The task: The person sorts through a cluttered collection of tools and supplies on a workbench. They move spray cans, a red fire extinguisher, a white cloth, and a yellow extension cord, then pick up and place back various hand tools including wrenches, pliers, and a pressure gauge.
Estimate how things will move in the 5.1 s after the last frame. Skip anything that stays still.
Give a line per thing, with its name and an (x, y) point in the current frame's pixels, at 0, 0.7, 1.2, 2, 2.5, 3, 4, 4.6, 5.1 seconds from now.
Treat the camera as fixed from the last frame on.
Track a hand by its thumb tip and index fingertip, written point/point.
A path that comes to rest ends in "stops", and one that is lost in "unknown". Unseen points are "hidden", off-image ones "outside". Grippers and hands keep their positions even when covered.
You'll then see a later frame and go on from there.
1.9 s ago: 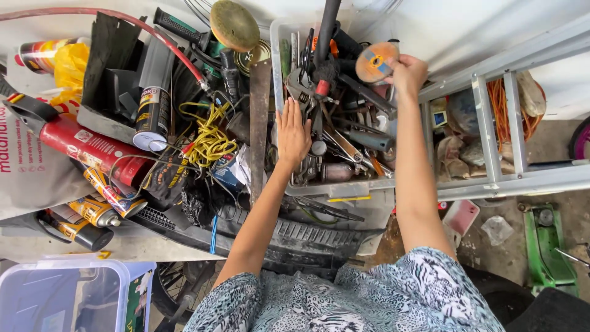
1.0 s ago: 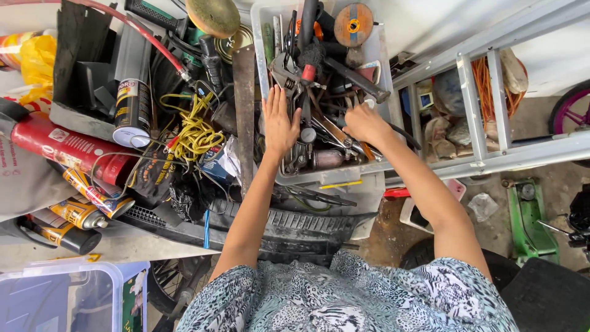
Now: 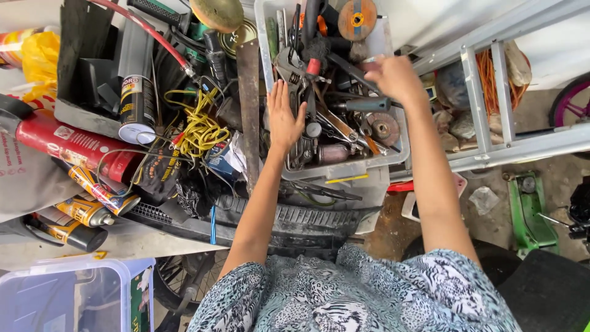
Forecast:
long rusty blade: (249, 111) (249, 111) (241, 121) (322, 83) (340, 85) stops
black rubber mallet: (230, 113) (230, 113) (230, 113) (230, 113) (230, 113) (230, 113) (230, 113) (230, 113) (206, 116)
bundled yellow cord: (199, 127) (199, 127) (199, 127) (199, 127) (199, 127) (199, 127) (199, 127) (190, 118) (188, 126)
crumpled white cloth: (236, 154) (236, 154) (236, 154) (236, 154) (236, 154) (236, 154) (236, 154) (234, 151) (259, 165)
left hand: (304, 100)/(283, 80) (286, 71)/(329, 65) (209, 101)/(209, 93) (194, 118)/(195, 112) (262, 115)/(254, 105) (263, 103)/(262, 114) (264, 110)/(260, 119) (179, 148)/(180, 143) (163, 155)/(159, 150)
right hand: (366, 79)/(371, 67) (318, 103)/(324, 74) (243, 130)/(247, 120) (315, 88)/(320, 83) (365, 63)/(368, 61) (377, 50)/(387, 66) (372, 71)/(390, 76) (216, 176)/(221, 154) (205, 135)/(211, 104)

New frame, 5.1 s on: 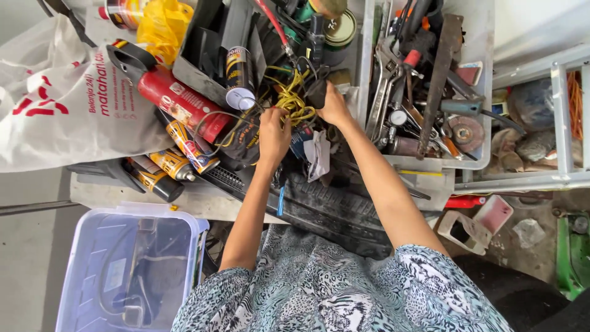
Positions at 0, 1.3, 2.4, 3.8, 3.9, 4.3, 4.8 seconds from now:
black rubber mallet: (318, 92) (464, 52) (481, 29) stops
bundled yellow cord: (291, 100) (306, 93) stops
black KIT bottle: (316, 40) (316, 40) (316, 40) (347, 88) (353, 97) (351, 112) (331, 57)
left hand: (288, 120)/(287, 115) (449, 106)/(438, 112) (410, 99)/(407, 74) (350, 119)/(318, 74) (352, 127)/(324, 79) (344, 146)/(323, 96) (331, 89)/(287, 27)
right hand: (316, 109)/(328, 80) (488, 75)/(465, 81) (434, 23)/(440, 8) (423, 21)/outside (409, 27)/outside (438, 17)/outside (337, 26)/(357, 17)

